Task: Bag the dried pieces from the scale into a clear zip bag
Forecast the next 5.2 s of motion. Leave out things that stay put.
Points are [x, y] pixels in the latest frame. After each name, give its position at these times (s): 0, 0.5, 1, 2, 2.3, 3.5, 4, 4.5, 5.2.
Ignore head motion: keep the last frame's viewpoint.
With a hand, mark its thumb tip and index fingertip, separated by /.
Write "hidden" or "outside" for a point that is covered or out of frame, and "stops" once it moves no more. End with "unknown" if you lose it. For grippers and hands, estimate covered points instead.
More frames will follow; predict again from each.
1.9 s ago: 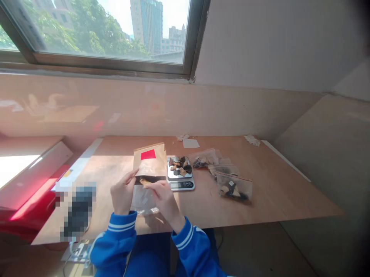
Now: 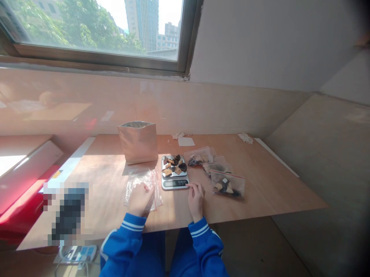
clear zip bag: [145, 189] [143, 191] [142, 193] [151, 176] [152, 176] [155, 183] stops
left hand: [153, 187]/[149, 193] [154, 191]/[150, 193] [151, 187]/[150, 194] [145, 175]/[145, 181] [148, 178]/[148, 184] [155, 181]/[156, 185] stops
right hand: [193, 188]/[187, 187] [190, 190]/[183, 189] [184, 191]/[177, 191] [177, 169]/[182, 162] [181, 169]/[183, 164] [159, 176]/[160, 167] [171, 163]/[173, 155] [176, 163]/[180, 156] [185, 160]/[187, 156]

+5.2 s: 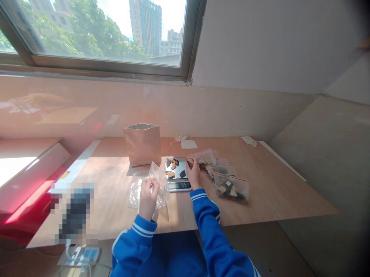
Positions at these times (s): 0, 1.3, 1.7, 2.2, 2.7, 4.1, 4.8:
bunch of tan and black dried pieces: [176, 167] [173, 167] [172, 165] [172, 165] [172, 165] [170, 166] [157, 184]
right hand: [188, 163]/[189, 158] [170, 172]/[167, 169] [183, 177]/[181, 173] [161, 171]/[157, 169] [176, 202]/[171, 197] [169, 173]/[169, 170] [175, 167]/[173, 164]

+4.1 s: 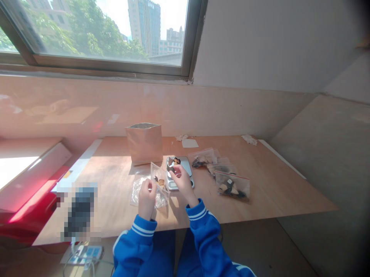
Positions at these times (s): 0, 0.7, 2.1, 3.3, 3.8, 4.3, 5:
clear zip bag: [160, 183] [159, 183] [159, 183] [158, 183] [158, 183] [159, 183] [167, 181]
bunch of tan and black dried pieces: [173, 165] [160, 183] [160, 182] [159, 182] [159, 181] [159, 181] [170, 183]
right hand: [172, 171]/[171, 168] [177, 166]/[175, 163] [174, 171]/[172, 167] [169, 164]/[171, 163] [172, 160]/[171, 162] [160, 164]/[158, 166] [179, 174]/[173, 176]

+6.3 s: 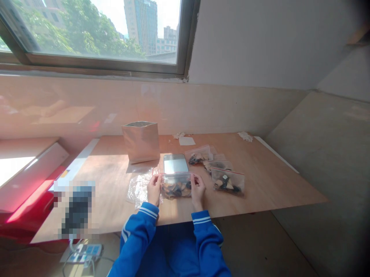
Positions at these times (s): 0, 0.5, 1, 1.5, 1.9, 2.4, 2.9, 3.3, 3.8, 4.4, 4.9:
left hand: [162, 175]/[163, 175] [162, 176]/[163, 177] [166, 178]/[166, 177] [165, 177]/[163, 177] [166, 177]/[165, 177] [166, 178]/[166, 177] [166, 178]/[165, 178] [169, 179]/[168, 179] [168, 179]/[167, 179] [170, 180]/[169, 181] [172, 181]/[171, 181]
right hand: [193, 176]/[191, 175] [192, 175]/[191, 175] [191, 176]/[189, 175] [190, 176]/[188, 175] [190, 176]/[188, 176] [186, 177]/[185, 177] [186, 177]/[185, 177] [184, 179]/[183, 179] [183, 179]/[183, 179] [180, 181]/[179, 181] [178, 182]/[178, 182]

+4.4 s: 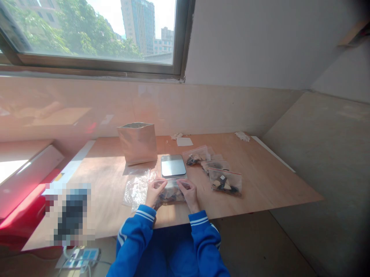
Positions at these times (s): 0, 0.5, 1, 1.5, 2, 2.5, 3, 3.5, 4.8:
clear zip bag: [172, 192] [171, 192] [170, 192] [169, 193] [168, 193] [169, 193] [170, 192] [202, 175] [203, 169]
bunch of tan and black dried pieces: [172, 196] [170, 197] [170, 197] [169, 198] [168, 197] [169, 196] [170, 195] [203, 180] [202, 172]
left hand: [167, 182]/[166, 182] [169, 183]/[168, 182] [169, 182]/[168, 182] [169, 183]/[169, 183] [168, 183]/[167, 184] [157, 176]/[165, 184] [152, 175]/[164, 183] [157, 177]/[164, 188] [140, 146]/[137, 138]
right hand: [178, 182]/[177, 182] [176, 183]/[175, 183] [173, 183]/[173, 184] [172, 183]/[171, 184] [174, 181]/[171, 185] [182, 179]/[175, 185] [185, 178]/[180, 184] [216, 157]/[212, 168] [197, 170]/[197, 162]

